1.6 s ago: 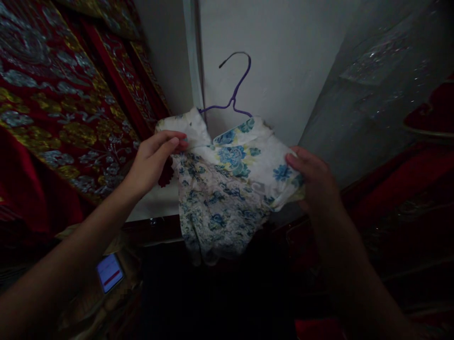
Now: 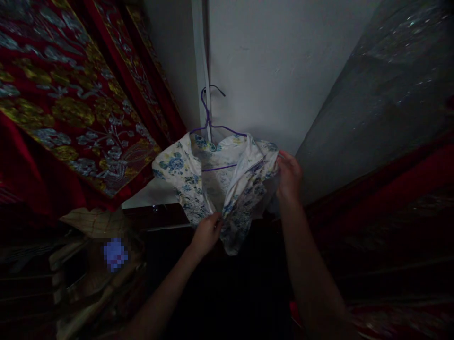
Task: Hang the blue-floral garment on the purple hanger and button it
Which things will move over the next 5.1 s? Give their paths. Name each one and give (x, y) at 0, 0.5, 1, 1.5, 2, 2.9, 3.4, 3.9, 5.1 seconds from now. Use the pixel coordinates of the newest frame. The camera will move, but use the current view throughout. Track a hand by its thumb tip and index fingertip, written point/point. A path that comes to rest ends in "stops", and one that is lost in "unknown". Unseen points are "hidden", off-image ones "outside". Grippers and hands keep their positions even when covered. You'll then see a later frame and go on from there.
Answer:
blue-floral white garment: (221, 189) (211, 186) (208, 186) (213, 182) (212, 181) (213, 185) (222, 186) (211, 188) (232, 195)
left hand: (221, 223)/(225, 225) (218, 224)/(220, 227) (221, 226)/(208, 227) (223, 224)/(225, 231) (223, 224)/(224, 230) (209, 181)/(210, 183) (213, 149)/(216, 151) (207, 152)/(207, 166) (190, 149)/(182, 145)
right hand: (278, 160)/(280, 157) (219, 229)/(221, 232) (220, 229)/(220, 232) (224, 230)/(224, 234) (222, 229)/(223, 233) (215, 228)/(216, 234) (232, 201)/(229, 196) (211, 151)/(212, 157) (299, 181)/(296, 181)

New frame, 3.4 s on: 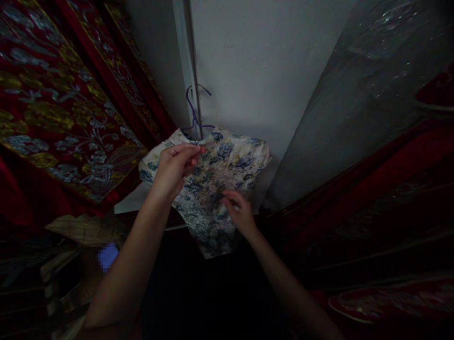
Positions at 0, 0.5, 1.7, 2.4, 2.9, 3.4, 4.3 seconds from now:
blue-floral white garment: (211, 184) (201, 187) (225, 193) (202, 242) (218, 233) (209, 215) (209, 198)
purple wire hanger: (199, 138) (199, 138) (199, 138) (199, 138) (199, 138) (199, 138) (205, 147)
left hand: (200, 147)/(204, 150) (195, 152)/(197, 166) (181, 149)/(173, 146) unknown
right hand: (225, 199)/(222, 194) (200, 150)/(201, 156) (288, 175)/(286, 176) (201, 218)/(202, 224) (197, 211)/(200, 212) (217, 176)/(204, 170) (233, 166)/(233, 173)

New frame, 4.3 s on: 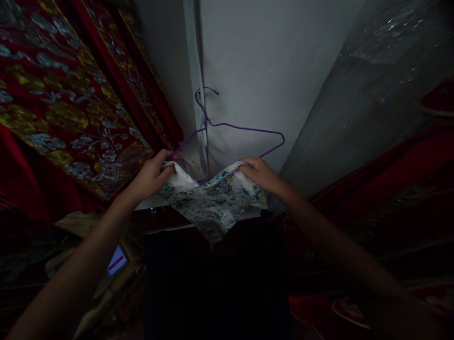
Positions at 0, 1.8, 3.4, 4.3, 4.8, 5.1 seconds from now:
blue-floral white garment: (215, 198) (213, 192) (207, 190) (201, 188) (207, 186) (206, 187)
purple wire hanger: (214, 148) (204, 142) (224, 148) (212, 146) stops
left hand: (173, 167)/(181, 156) (168, 144)/(171, 138) (153, 184)/(172, 185) (195, 231)/(195, 226) (205, 233)/(205, 228) (199, 235)/(186, 225)
right hand: (239, 167)/(239, 174) (286, 137)/(260, 140) (244, 176)/(253, 144) (211, 221)/(213, 227) (222, 225)/(227, 233) (227, 225)/(229, 234)

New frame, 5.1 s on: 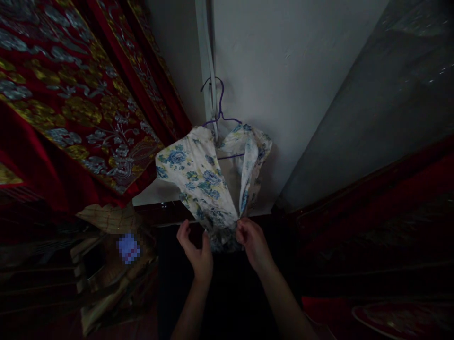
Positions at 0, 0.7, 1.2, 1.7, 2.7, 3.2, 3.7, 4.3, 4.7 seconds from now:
blue-floral white garment: (216, 182) (223, 178) (221, 181) (229, 182) (227, 195) (215, 228) (222, 235) (229, 241) (215, 201)
left hand: (210, 231)/(196, 221) (233, 229)/(235, 231) (233, 229)/(234, 233) (230, 148)/(230, 134) (181, 198)/(184, 196) (241, 218)/(247, 220) (235, 232)/(244, 216) (215, 255)/(208, 253) (189, 220)/(193, 215)
right hand: (239, 222)/(240, 231) (236, 209)/(232, 219) (233, 136)/(229, 147) (239, 143)/(237, 158) (223, 230)/(224, 243) (245, 203)/(223, 217) unknown

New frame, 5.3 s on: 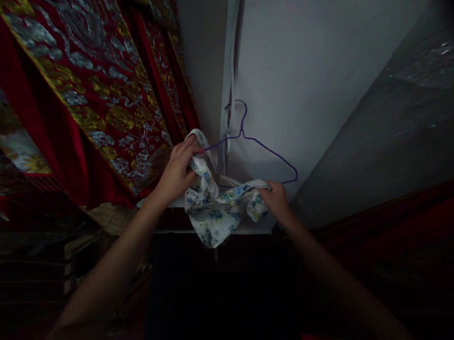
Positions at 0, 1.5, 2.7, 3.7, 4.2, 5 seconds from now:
blue-floral white garment: (219, 206) (226, 199) (191, 240) (224, 190) (230, 187) (242, 195)
purple wire hanger: (241, 160) (234, 150) (188, 214) (227, 152) (230, 142) (230, 142)
left hand: (191, 169)/(203, 152) (173, 151)/(185, 153) (185, 211)/(175, 199) (229, 221)/(232, 208) (228, 234)/(234, 231) (236, 158)/(220, 161)
right hand: (255, 187)/(250, 188) (292, 159)/(272, 170) (242, 205)/(239, 204) (287, 154)/(275, 162) (242, 233)/(242, 221) (247, 242)/(247, 249)

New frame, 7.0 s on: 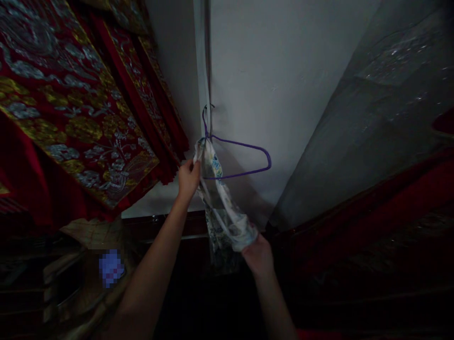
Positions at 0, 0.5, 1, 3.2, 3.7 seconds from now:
blue-floral white garment: (223, 212) (196, 240) (225, 256) (223, 204) (210, 198)
purple wire hanger: (223, 158) (223, 158) (223, 158) (210, 150) (203, 150)
left hand: (198, 163)/(196, 167) (190, 222)/(194, 219) (202, 233)/(212, 227) (168, 150)/(170, 151) (170, 144)/(167, 151)
right hand: (256, 224)/(252, 221) (223, 228)/(214, 231) unknown

